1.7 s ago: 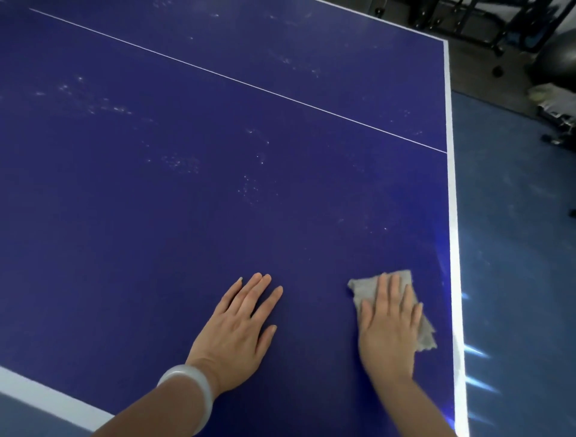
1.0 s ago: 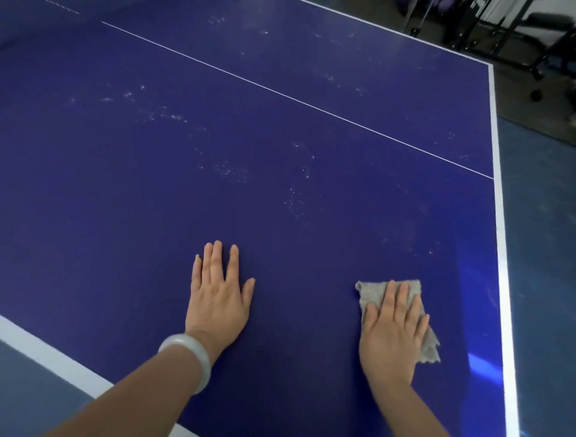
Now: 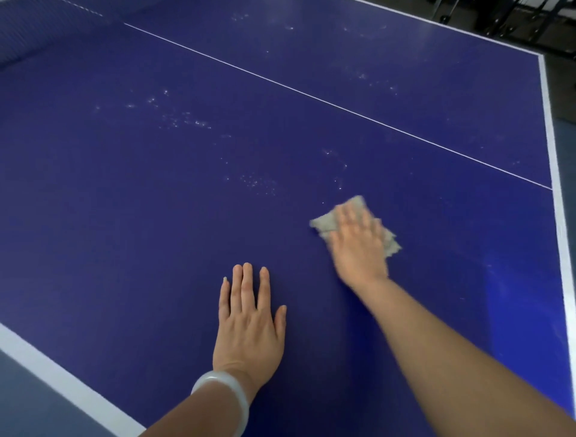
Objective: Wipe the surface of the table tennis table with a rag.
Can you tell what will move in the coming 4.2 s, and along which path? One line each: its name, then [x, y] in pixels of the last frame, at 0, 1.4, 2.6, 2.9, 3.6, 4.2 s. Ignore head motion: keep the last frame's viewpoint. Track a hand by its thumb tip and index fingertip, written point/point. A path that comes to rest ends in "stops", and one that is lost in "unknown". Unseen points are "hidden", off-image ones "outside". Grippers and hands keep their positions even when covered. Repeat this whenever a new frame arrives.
grey cleaning rag: [355, 232] [430, 360] [551, 322] [542, 344] [542, 357] [550, 265]
left hand: [279, 305]/[257, 275] [281, 307]/[259, 270] [417, 316]/[384, 281] [414, 317]/[381, 283] [416, 316]/[384, 286] [407, 242]/[386, 218]
right hand: [338, 230]/[347, 206] [408, 354]/[425, 326] [528, 310]/[541, 288] [522, 340]/[514, 315] [521, 340]/[522, 327] [531, 257]/[549, 243]

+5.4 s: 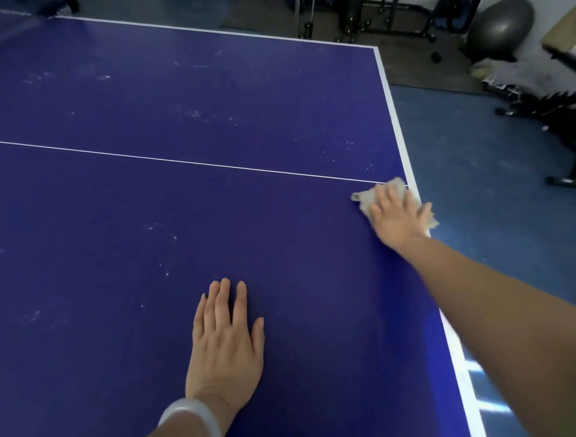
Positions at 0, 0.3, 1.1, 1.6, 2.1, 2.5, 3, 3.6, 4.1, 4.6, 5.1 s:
grey cleaning rag: [395, 206] [385, 262] [391, 309] [412, 298] [392, 238] [378, 215] [359, 224] [435, 384] outside [251, 420] [197, 384]
left hand: [256, 319]/[236, 292] [257, 319]/[236, 289] [256, 320]/[236, 286] [255, 316]/[236, 285] [255, 317]/[235, 290] [255, 318]/[237, 291] [258, 317]/[238, 282] [257, 321]/[236, 285] [127, 415]/[120, 364] [63, 403]/[58, 349] [70, 400]/[70, 360]
right hand: [378, 205]/[382, 184] [365, 261]/[368, 235] [373, 313]/[373, 282] [387, 297]/[394, 269] [371, 230]/[383, 210] [358, 213]/[366, 191] [340, 225]/[342, 201] [418, 394]/[419, 344] outside/[291, 416] [217, 435]/[242, 381] [165, 400]/[195, 352]

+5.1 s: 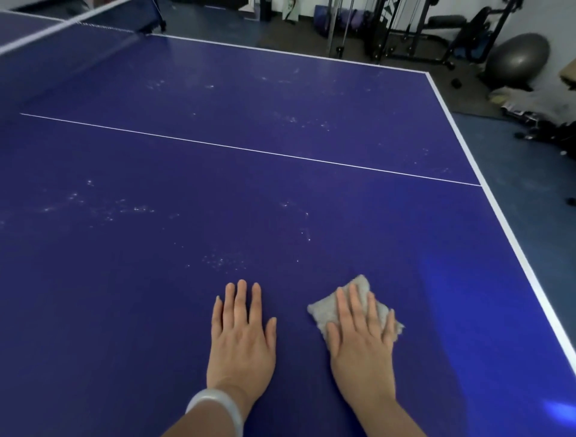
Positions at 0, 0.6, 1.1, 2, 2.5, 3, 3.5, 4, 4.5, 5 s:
grey cleaning rag: [356, 317] [352, 280] [363, 237] [337, 192] [368, 195] [438, 251] [399, 266] [367, 267] [343, 252] [324, 216]
left hand: [269, 320]/[250, 297] [199, 277]/[161, 265] [196, 274]/[162, 263] [197, 273]/[164, 265] [199, 275]/[163, 261] [200, 274]/[162, 263] [198, 274]/[161, 262] [197, 273]/[161, 260] [196, 272]/[162, 261] [195, 274]/[164, 268]
right hand: [335, 326]/[345, 297] [337, 285]/[341, 262] [345, 229]/[361, 211] [321, 187]/[330, 176] [352, 189]/[362, 174] [420, 240]/[435, 226] [380, 256]/[397, 242] [349, 257]/[372, 243] [324, 241]/[345, 229] [306, 209]/[324, 195]

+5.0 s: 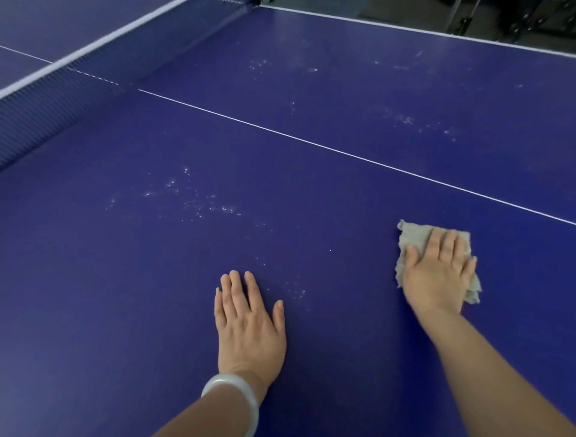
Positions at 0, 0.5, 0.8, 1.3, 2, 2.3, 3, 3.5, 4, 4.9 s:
grey cleaning rag: [436, 261] [350, 292] [353, 293] [245, 283] [312, 246] [266, 218] [214, 192] [230, 228] [229, 292] [197, 275]
left hand: [274, 302]/[243, 283] [257, 308]/[249, 275] [155, 262]/[146, 244] [161, 263]/[145, 244] [161, 265]/[144, 245] [161, 264]/[146, 244] [162, 260]/[147, 242] [162, 261]/[147, 243] [156, 266]/[146, 246] [58, 205]/[49, 188]
right hand: [414, 248]/[441, 233] [329, 286]/[352, 262] [334, 283]/[362, 261] [219, 272]/[255, 254] [291, 240]/[312, 222] [254, 210]/[267, 188] [199, 188]/[205, 166] [214, 223]/[232, 201] [213, 277]/[249, 266] [184, 265]/[217, 247]

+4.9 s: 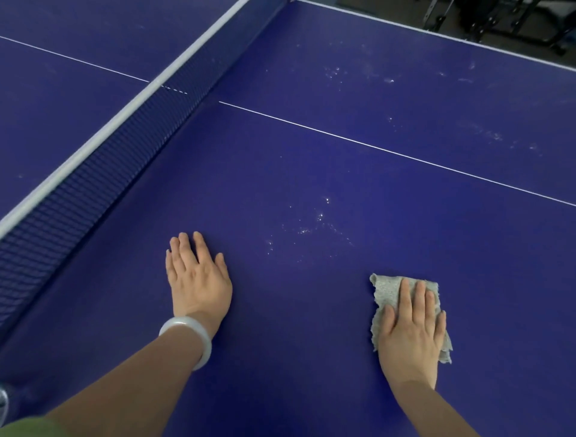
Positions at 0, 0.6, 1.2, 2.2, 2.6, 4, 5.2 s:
grey cleaning rag: [409, 318] [392, 250] [370, 190] [236, 177] [352, 214] [326, 303] [302, 355]
left hand: [216, 256]/[191, 235] [216, 255]/[192, 236] [217, 256]/[192, 242] [216, 258]/[193, 243] [216, 256]/[193, 243] [217, 258]/[192, 239] [213, 376]/[181, 302]
right hand: [394, 309]/[412, 285] [377, 238]/[398, 226] [356, 183]/[374, 168] [219, 179]/[222, 155] [334, 203]/[358, 194] [307, 302]/[325, 273] [281, 358]/[294, 317]

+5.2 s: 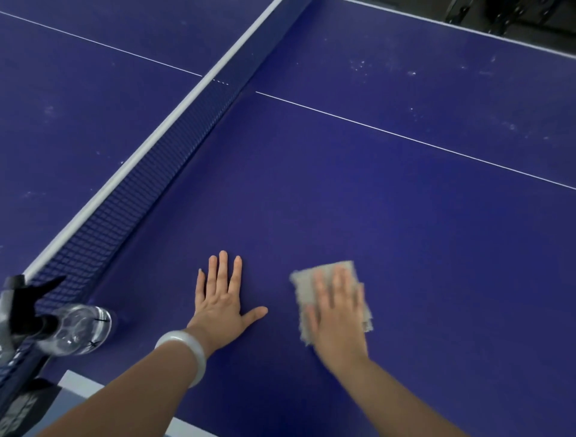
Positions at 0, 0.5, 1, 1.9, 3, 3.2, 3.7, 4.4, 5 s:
grey cleaning rag: [331, 302] [367, 307] [330, 319] [242, 373] [221, 401] [283, 425] outside outside outside
left hand: [267, 305]/[235, 255] [265, 304]/[235, 256] [193, 330]/[160, 287] [188, 333]/[163, 293] [168, 354]/[157, 309] [169, 354]/[156, 309] [316, 402]/[307, 341] [342, 425]/[311, 343] outside/[489, 393]
right hand: [315, 303]/[324, 273] [348, 302]/[365, 281] [311, 323]/[319, 290] [220, 385]/[229, 341] [200, 395]/[224, 358] [265, 417]/[286, 379] outside/[397, 414] outside outside

